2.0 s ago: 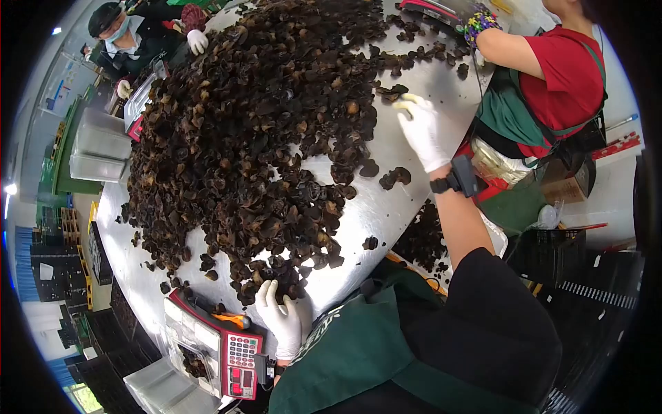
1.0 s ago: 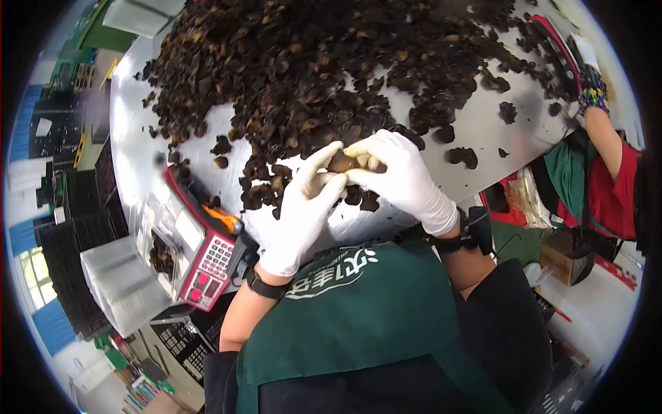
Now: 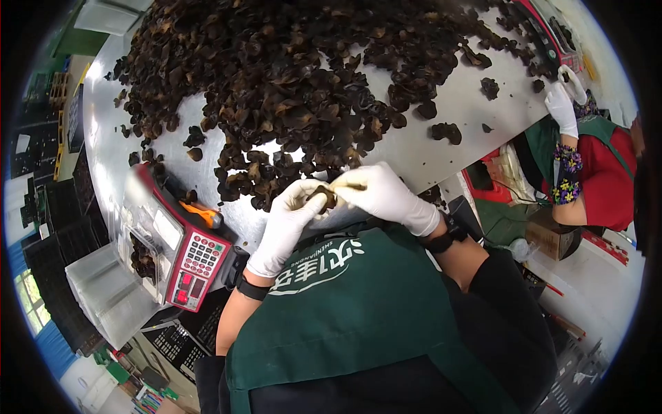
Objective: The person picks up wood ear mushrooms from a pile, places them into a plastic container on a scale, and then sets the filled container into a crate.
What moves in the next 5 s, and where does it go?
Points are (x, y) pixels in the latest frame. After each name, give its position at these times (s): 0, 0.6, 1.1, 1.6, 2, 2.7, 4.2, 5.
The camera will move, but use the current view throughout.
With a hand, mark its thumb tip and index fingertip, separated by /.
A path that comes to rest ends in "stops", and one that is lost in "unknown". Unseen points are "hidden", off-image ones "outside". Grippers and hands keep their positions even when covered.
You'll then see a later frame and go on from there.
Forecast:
handful of wood ear mushrooms: (324, 197) (282, 205) (269, 181) (264, 81) (221, 149) (223, 211) (123, 280) hidden
left hand: (319, 197)/(323, 188) (292, 198)/(296, 195) (281, 182)/(288, 166) (276, 81)/(274, 73) (238, 153)/(228, 134) (207, 202)/(221, 188) (134, 288)/(113, 282) (144, 262)/(139, 260)
right hand: (342, 184)/(337, 183) (320, 142)/(315, 126) (339, 89)/(338, 89) (339, 129)/(341, 120) (336, 131)/(328, 103) (273, 120)/(267, 111) (114, 270)/(109, 265) (118, 249)/(109, 246)

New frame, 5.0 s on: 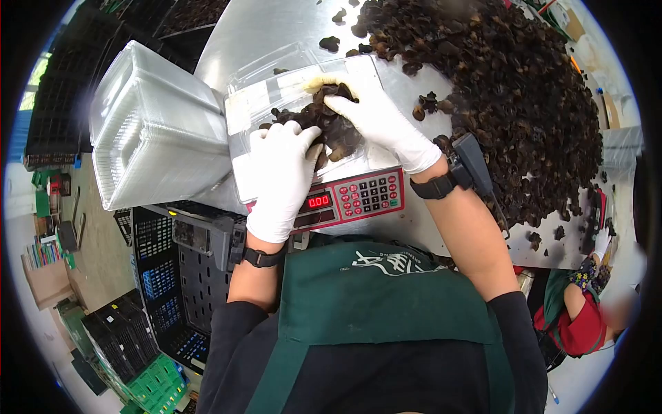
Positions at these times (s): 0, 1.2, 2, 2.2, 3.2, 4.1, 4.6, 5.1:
large dark wood ear mushroom: hidden hidden hidden hidden (458, 168) (330, 139) (349, 142) (340, 140)
left hand: (320, 145)/(315, 137) (299, 146)/(300, 148) (239, 148)/(239, 142) (219, 140)/(219, 126) (262, 92)/(262, 87) (257, 144)/(250, 115) (321, 133)/(341, 117) (311, 148)/(313, 110)
right hand: (330, 101)/(311, 83) (309, 141)/(307, 132) (364, 103)/(354, 81) (452, 128)/(450, 114) (457, 168)/(457, 160) (339, 144)/(326, 121) (372, 133)/(372, 120) (371, 138)/(373, 131)

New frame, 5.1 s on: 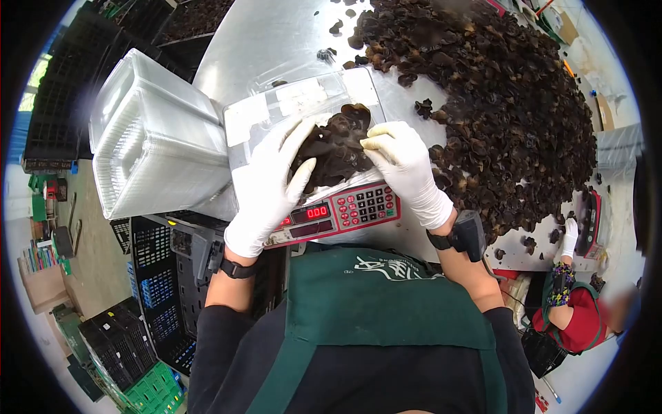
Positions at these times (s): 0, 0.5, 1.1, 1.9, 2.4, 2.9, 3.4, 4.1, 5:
left hand: (312, 161)/(313, 124) (344, 125)/(346, 122) (339, 134)/(344, 125) (319, 116)/(321, 103) (383, 173)/(385, 167) (345, 156)/(346, 150) (341, 153)/(339, 151) (341, 152)/(338, 150) (333, 144)/(327, 124)
right hand: (369, 151)/(370, 145) (373, 152)/(373, 146) (371, 158)/(372, 155) (366, 155)/(369, 152) (385, 181)/(387, 144) (357, 155)/(360, 129) (358, 154)/(364, 132) (359, 154)/(366, 134) (364, 148)/(370, 129)

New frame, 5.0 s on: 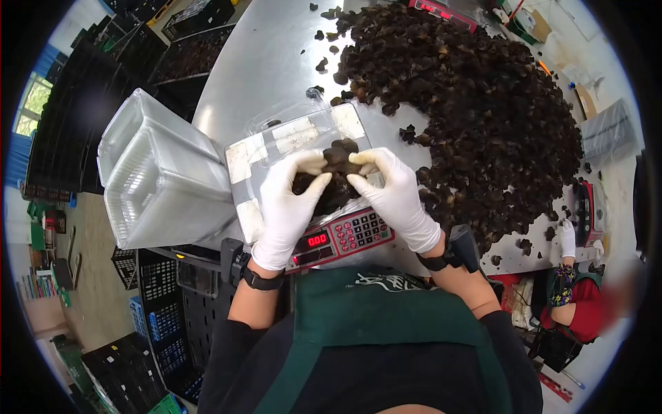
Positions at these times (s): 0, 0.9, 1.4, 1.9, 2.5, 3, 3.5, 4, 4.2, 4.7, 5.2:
left hand: (325, 176)/(319, 158) (228, 155)/(224, 143) (252, 144)/(238, 131) (256, 164)/(251, 126) (296, 232)/(274, 195) (299, 224)/(273, 190) (300, 226)/(275, 191) stops
right hand: (354, 177)/(357, 159) (381, 170)/(378, 146) (407, 193)/(404, 178) (390, 173)/(382, 158) (378, 180)/(369, 163) (376, 184)/(367, 162) stops

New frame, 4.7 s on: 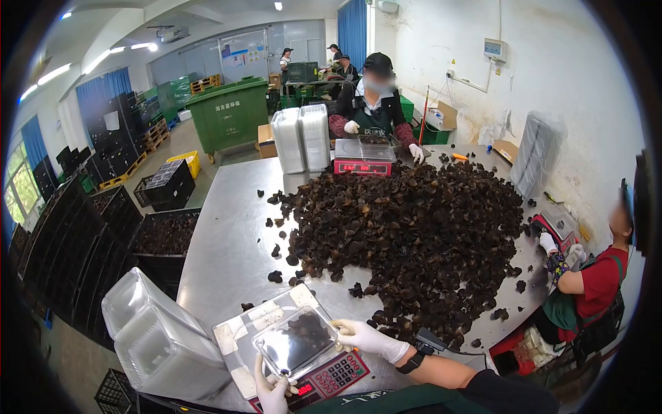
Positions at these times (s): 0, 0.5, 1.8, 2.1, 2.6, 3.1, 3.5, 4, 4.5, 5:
clear plastic clamshell container: (295, 342) (294, 342) (295, 342) (296, 343) (296, 343) (297, 343) (300, 342) (304, 341) (316, 340) (321, 335)
left hand: (286, 381)/(261, 356) (286, 381)/(261, 355) (287, 379)/(262, 356) (288, 379)/(261, 356) (289, 379)/(264, 358) (287, 378)/(264, 358) (293, 380)/(266, 359) (269, 372)/(252, 349) (293, 367)/(280, 352) (304, 373)/(295, 359)

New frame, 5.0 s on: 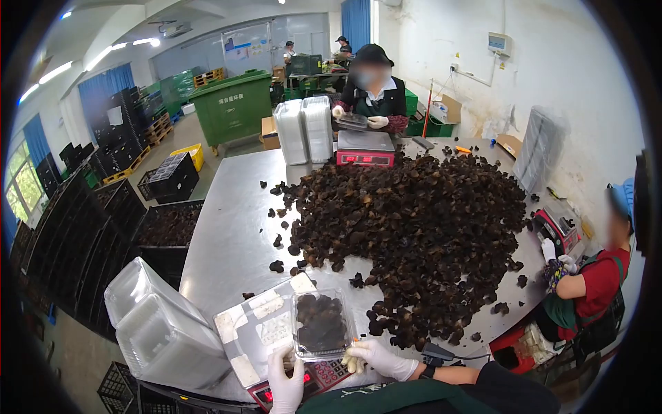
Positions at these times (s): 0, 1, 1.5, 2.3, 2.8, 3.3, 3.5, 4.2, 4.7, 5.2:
clear plastic clamshell container: (321, 324) outside hidden hidden hidden hidden hidden hidden hidden hidden
clear plastic clamshell container: hidden hidden hidden (150, 318) (283, 330) (294, 327) (295, 329) (291, 329) (263, 316) (244, 308)
left hand: (302, 361)/(293, 348) outside (143, 394)/(118, 381) (135, 348)/(132, 346) (296, 358)/(299, 351) (315, 364)/(309, 347) (313, 368)/(307, 350) (315, 368)/(309, 353) (254, 333)/(256, 327) (245, 336)/(248, 330)
right hand: (347, 351)/(343, 363) (312, 381)/(307, 384) (331, 373)/(326, 377) (347, 377)/(340, 377) (354, 377)/(348, 375) (355, 375)/(349, 375) (354, 376)/(350, 375) (358, 371)/(351, 375) (367, 380)/(365, 381) (366, 374)/(362, 378)

